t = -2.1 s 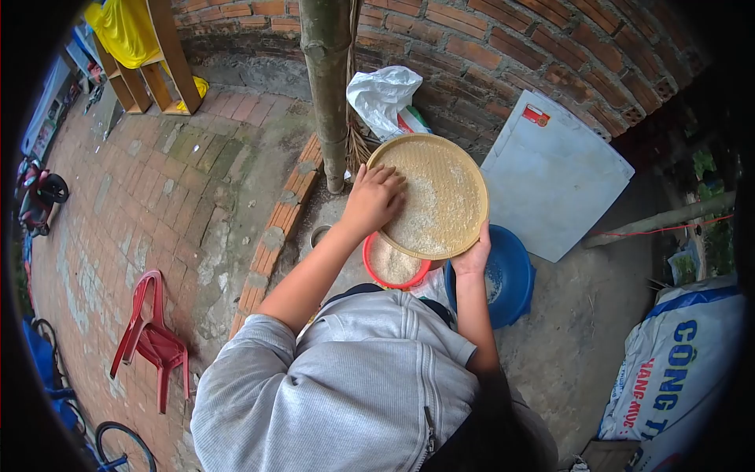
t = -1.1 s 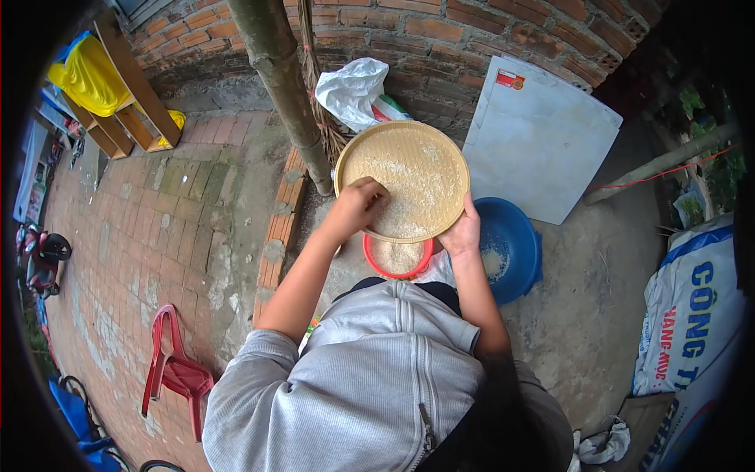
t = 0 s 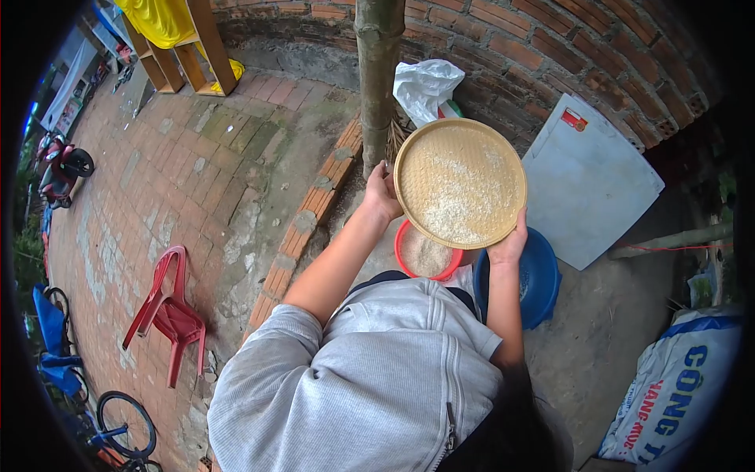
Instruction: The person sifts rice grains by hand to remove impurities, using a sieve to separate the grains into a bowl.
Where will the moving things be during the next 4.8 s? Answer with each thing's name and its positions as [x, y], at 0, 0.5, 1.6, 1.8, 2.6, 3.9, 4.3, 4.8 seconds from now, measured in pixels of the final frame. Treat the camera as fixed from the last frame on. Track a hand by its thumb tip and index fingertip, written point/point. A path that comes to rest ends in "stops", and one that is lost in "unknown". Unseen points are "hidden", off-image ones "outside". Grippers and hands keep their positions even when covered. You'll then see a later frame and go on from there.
round woven bamboo sieve tray: [460, 184] [471, 192] [455, 186] [438, 185] [263, 219] [430, 200] [457, 209] [448, 205]
left hand: [387, 164]/[415, 164] [430, 178]/[441, 184] [408, 193]/[421, 189] [392, 198]/[405, 192] [245, 258]/[250, 246] [406, 188]/[406, 160] [444, 222]/[452, 216] [439, 187]/[441, 183]
right hand: [525, 207]/[507, 188] [540, 209]/[519, 193] [439, 212]/[435, 197] [446, 205]/[440, 193] [351, 187]/[350, 184] [483, 201]/[467, 196] [507, 218]/[493, 210] [497, 213]/[485, 205]

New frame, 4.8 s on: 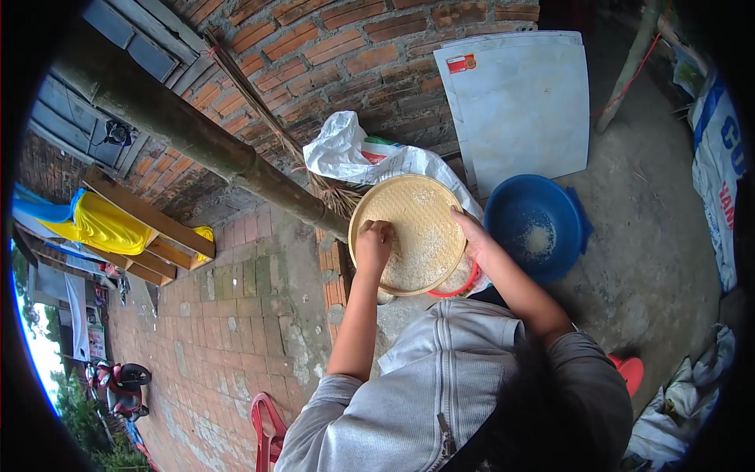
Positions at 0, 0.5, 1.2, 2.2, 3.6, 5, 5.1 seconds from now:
round woven bamboo sieve tray: [408, 235] [413, 231] [420, 234] [404, 231] [421, 227] [392, 232] [386, 233]
left hand: [387, 229]/[386, 225] [429, 241]/[429, 234] [354, 275]/[352, 273] [447, 256]/[447, 246] [360, 275]/[357, 272] [345, 250]/[350, 241] [341, 251]/[346, 242]
right hand: [449, 208]/[438, 208] [455, 209]/[443, 209] [459, 211]/[448, 213] [449, 205]/[433, 210] [462, 208]/[449, 209] [439, 212]/[442, 200] [427, 222]/[417, 202]

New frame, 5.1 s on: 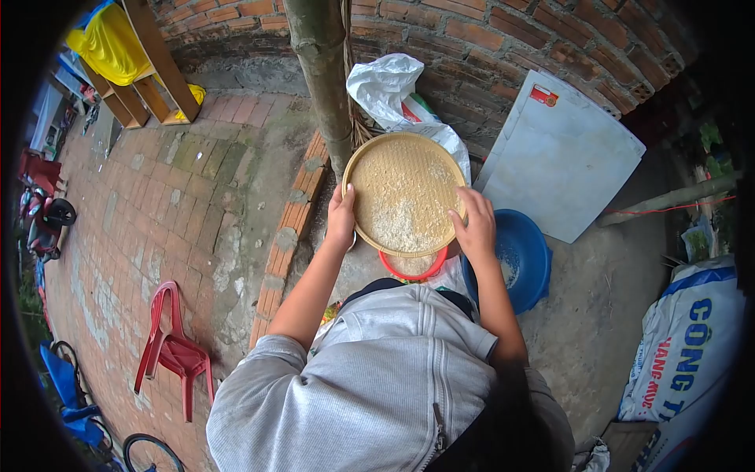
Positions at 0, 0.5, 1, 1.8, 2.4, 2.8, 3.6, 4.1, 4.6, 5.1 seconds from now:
round woven bamboo sieve tray: [405, 195] [415, 198] [409, 189] [394, 188] [309, 219] [259, 246] [234, 240] [264, 233] [302, 209] [305, 204]
left hand: [351, 185]/[359, 180] [356, 187]/[366, 182] [350, 185]/[359, 179] [333, 186]/[344, 180] [254, 242]/[262, 231] [219, 286]/[222, 273] [200, 285]/[203, 274] [214, 264]/[221, 254] [248, 229]/[219, 212] [323, 242]/[321, 233]
right hand: [457, 211]/[461, 188] [422, 255]/[410, 252] [451, 210]/[446, 198] [431, 213]/[429, 206] [344, 228]/[342, 227] [302, 244]/[298, 243] [353, 219]/[354, 219] [342, 192]/[337, 210] [352, 173]/[333, 178] [359, 168]/[338, 170]

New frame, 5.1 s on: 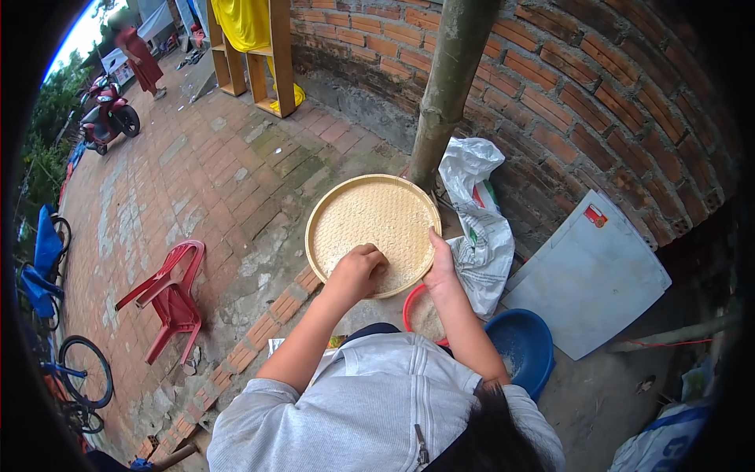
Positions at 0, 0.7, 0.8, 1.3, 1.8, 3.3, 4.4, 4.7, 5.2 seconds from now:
round woven bamboo sieve tray: [374, 237] [372, 235] [372, 235] [376, 232] [389, 234] [463, 263] [447, 251] [420, 247] [378, 244]
left hand: [381, 272]/[383, 265] [344, 230]/[348, 226] [343, 230]/[344, 229] [335, 224]/[336, 232] [404, 282]/[413, 262] [493, 287]/[493, 269] [369, 249]/[370, 244] [364, 238]/[370, 235] [310, 227]/[318, 214]

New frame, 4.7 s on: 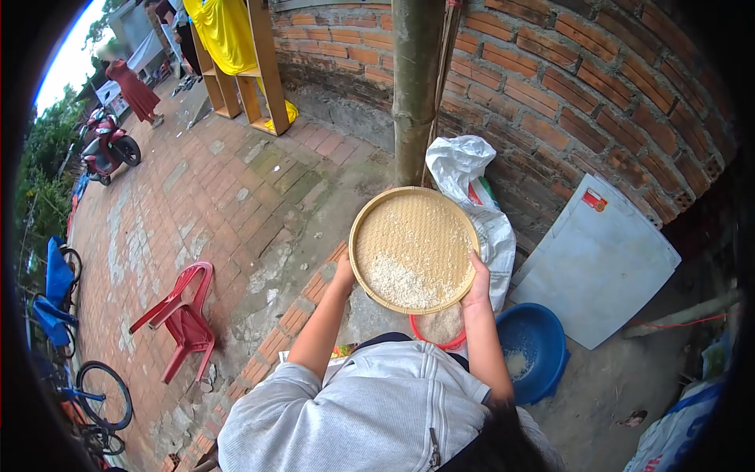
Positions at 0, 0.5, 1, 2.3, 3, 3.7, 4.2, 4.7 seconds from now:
round woven bamboo sieve tray: [414, 250] [365, 250] [442, 262] [464, 299] [549, 374] [557, 337] [444, 310] [466, 323]
left hand: [360, 246]/[366, 243] [299, 240]/[307, 227] [386, 242]/[393, 231] [427, 275]/[431, 274] [435, 283]/[438, 283] [408, 280]/[409, 277] [417, 309]/[416, 310] [382, 307]/[382, 310]
right hand: [473, 250]/[457, 243] [426, 230]/[432, 213] [425, 294]/[421, 276] [494, 320]/[492, 316] [552, 386]/[561, 383] [563, 356]/[572, 347] [470, 329]/[471, 323] [486, 338]/[490, 336]

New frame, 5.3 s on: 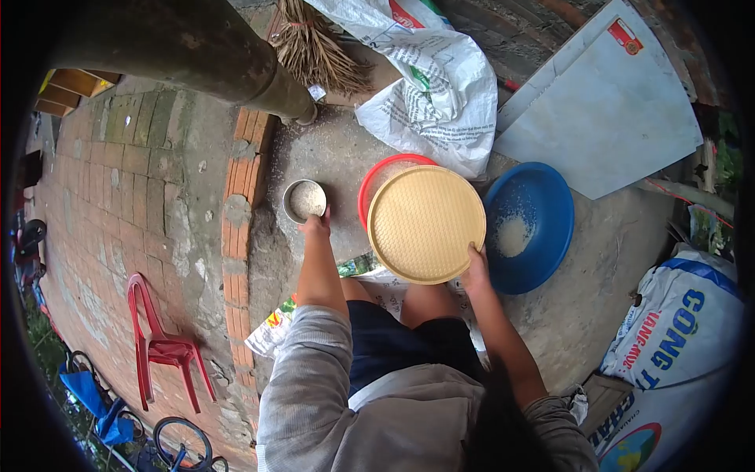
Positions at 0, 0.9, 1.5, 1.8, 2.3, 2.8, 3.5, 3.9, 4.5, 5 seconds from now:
round woven bamboo sieve tray: [427, 224] [410, 198] [445, 225] [480, 208] [568, 278] [573, 292] [506, 257] [534, 261] [487, 248] [482, 223]
small metal bowl: [306, 201] [372, 187] [319, 211] [314, 216] stops
left hand: [312, 212]/[303, 215] [360, 218]/[327, 189] [326, 226]/[325, 223] [338, 196]/[341, 188] [531, 225]/[526, 200] [543, 262]/[536, 219] [412, 195]/[437, 158] [467, 221]/[464, 177] [393, 201]/[401, 165] [471, 260]/[488, 208]
right hand: [470, 242]/[470, 232] [461, 211]/[455, 202] [504, 233]/[498, 223] [536, 233]/[529, 221] [619, 283]/[617, 261] [626, 291]/[622, 268] [586, 268]/[583, 237] [603, 261]/[595, 235] [573, 249]/[566, 221] [572, 247]/[566, 223]

